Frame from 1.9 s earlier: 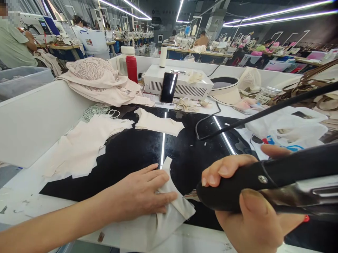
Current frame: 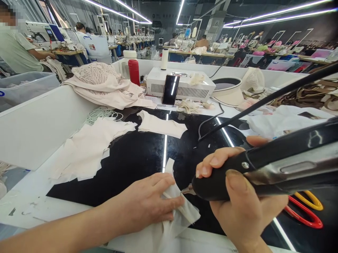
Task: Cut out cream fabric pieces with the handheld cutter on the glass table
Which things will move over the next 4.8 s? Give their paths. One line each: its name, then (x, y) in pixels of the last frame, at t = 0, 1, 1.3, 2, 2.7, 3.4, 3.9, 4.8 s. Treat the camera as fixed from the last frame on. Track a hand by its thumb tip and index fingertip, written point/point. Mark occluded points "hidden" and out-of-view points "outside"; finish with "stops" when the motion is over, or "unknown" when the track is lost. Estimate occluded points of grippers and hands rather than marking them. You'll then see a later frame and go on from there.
black handheld cutter: (277, 163) (258, 157) (254, 157) (240, 137) (241, 134) (245, 132) (267, 149) (255, 140)
cream fabric piece: (170, 220) (170, 214) (170, 213) (170, 212) (166, 211) stops
left hand: (176, 216)/(182, 198) (169, 204)/(169, 191) (168, 202)/(168, 191) (168, 204)/(169, 191) (164, 201)/(165, 189) (162, 202)/(166, 189) (162, 202)/(164, 190) (162, 205)/(170, 187)
right hand: (222, 162)/(250, 140) (213, 159)/(236, 136) (214, 158)/(238, 136) (199, 139)/(223, 123) (194, 140)/(220, 123) (195, 141)/(217, 122) (208, 154)/(233, 134) (202, 148)/(223, 129)

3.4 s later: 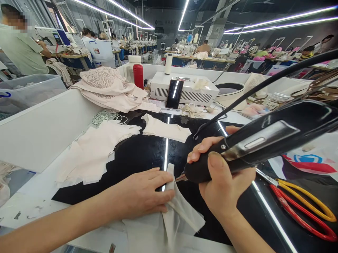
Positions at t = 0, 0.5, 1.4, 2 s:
black handheld cutter: (259, 141) (283, 159) (270, 149) (275, 154)
right hand: (206, 148)/(227, 130) (221, 162)/(245, 142) (214, 155)/(234, 137) (217, 159)/(235, 140)

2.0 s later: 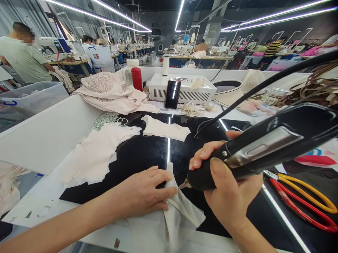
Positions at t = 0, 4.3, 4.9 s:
black handheld cutter: (261, 146) (297, 134) (297, 134)
cream fabric piece: (172, 218) outside outside
left hand: (169, 207)/(175, 191) outside outside

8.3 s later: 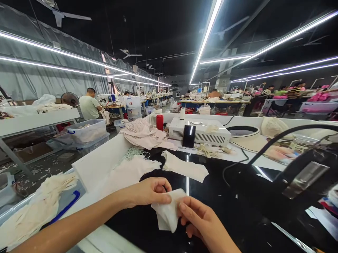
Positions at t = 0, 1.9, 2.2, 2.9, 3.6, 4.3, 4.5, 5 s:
black handheld cutter: (301, 181) (301, 181) (301, 181) (301, 181) (261, 176) (249, 177) (249, 176) (251, 173)
cream fabric piece: (169, 209) (168, 227) (175, 237) (184, 249) outside (177, 252) stops
left hand: (176, 203)/(168, 196) (155, 236)/(146, 233) (185, 223)/(188, 233) (205, 250)/(207, 250) outside outside outside outside
right hand: (178, 200)/(177, 210) (191, 237)/(192, 234) outside/(193, 244) outside/(317, 237) (239, 183)/(252, 166) (238, 184)/(242, 170) (237, 184)/(241, 170) (241, 180)/(240, 168)

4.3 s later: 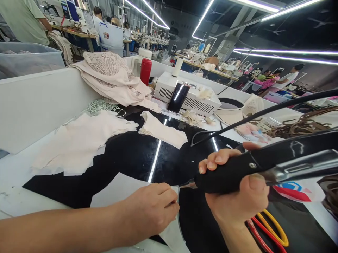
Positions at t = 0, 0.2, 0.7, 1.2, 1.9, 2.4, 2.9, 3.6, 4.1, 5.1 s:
black handheld cutter: (277, 165) (278, 165) (276, 159) (280, 159) (282, 161) (283, 161) (281, 163) (281, 165) (299, 175) outside
cream fabric piece: (140, 206) (139, 205) (138, 206) (136, 206) (132, 207) (132, 207) (133, 208) (133, 208) (136, 201) (132, 178)
left hand: (172, 205)/(170, 213) (173, 208)/(168, 214) (173, 208)/(170, 213) (172, 205)/(170, 213) (170, 209)/(174, 208) (171, 212)/(174, 208) (173, 211)/(173, 207) (173, 210)/(173, 207) (163, 193)/(169, 194) (153, 188)/(177, 204)
right hand: (246, 169)/(246, 147) (243, 168)/(245, 147) (246, 163)/(242, 144) (243, 164)/(237, 146) (246, 169)/(236, 147) (245, 171)/(236, 149) (237, 169)/(236, 150) (242, 173)/(236, 151) (267, 176)/(258, 154) (286, 226)/(270, 181)

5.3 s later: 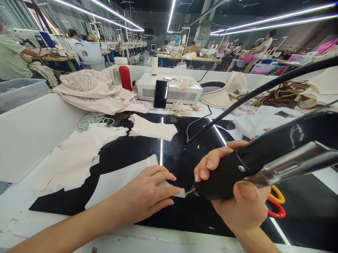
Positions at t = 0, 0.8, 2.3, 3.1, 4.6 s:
black handheld cutter: (277, 157) (267, 153) (264, 150) (261, 149) (255, 169)
left hand: (171, 198)/(181, 192) (175, 202)/(179, 195) (169, 204)/(176, 195) (169, 204)/(177, 197) (164, 187)/(163, 195)
right hand: (235, 178)/(229, 148) (236, 170)/(233, 142) (232, 168)/(230, 140) (221, 167)/(224, 144) (236, 182)/(235, 149)

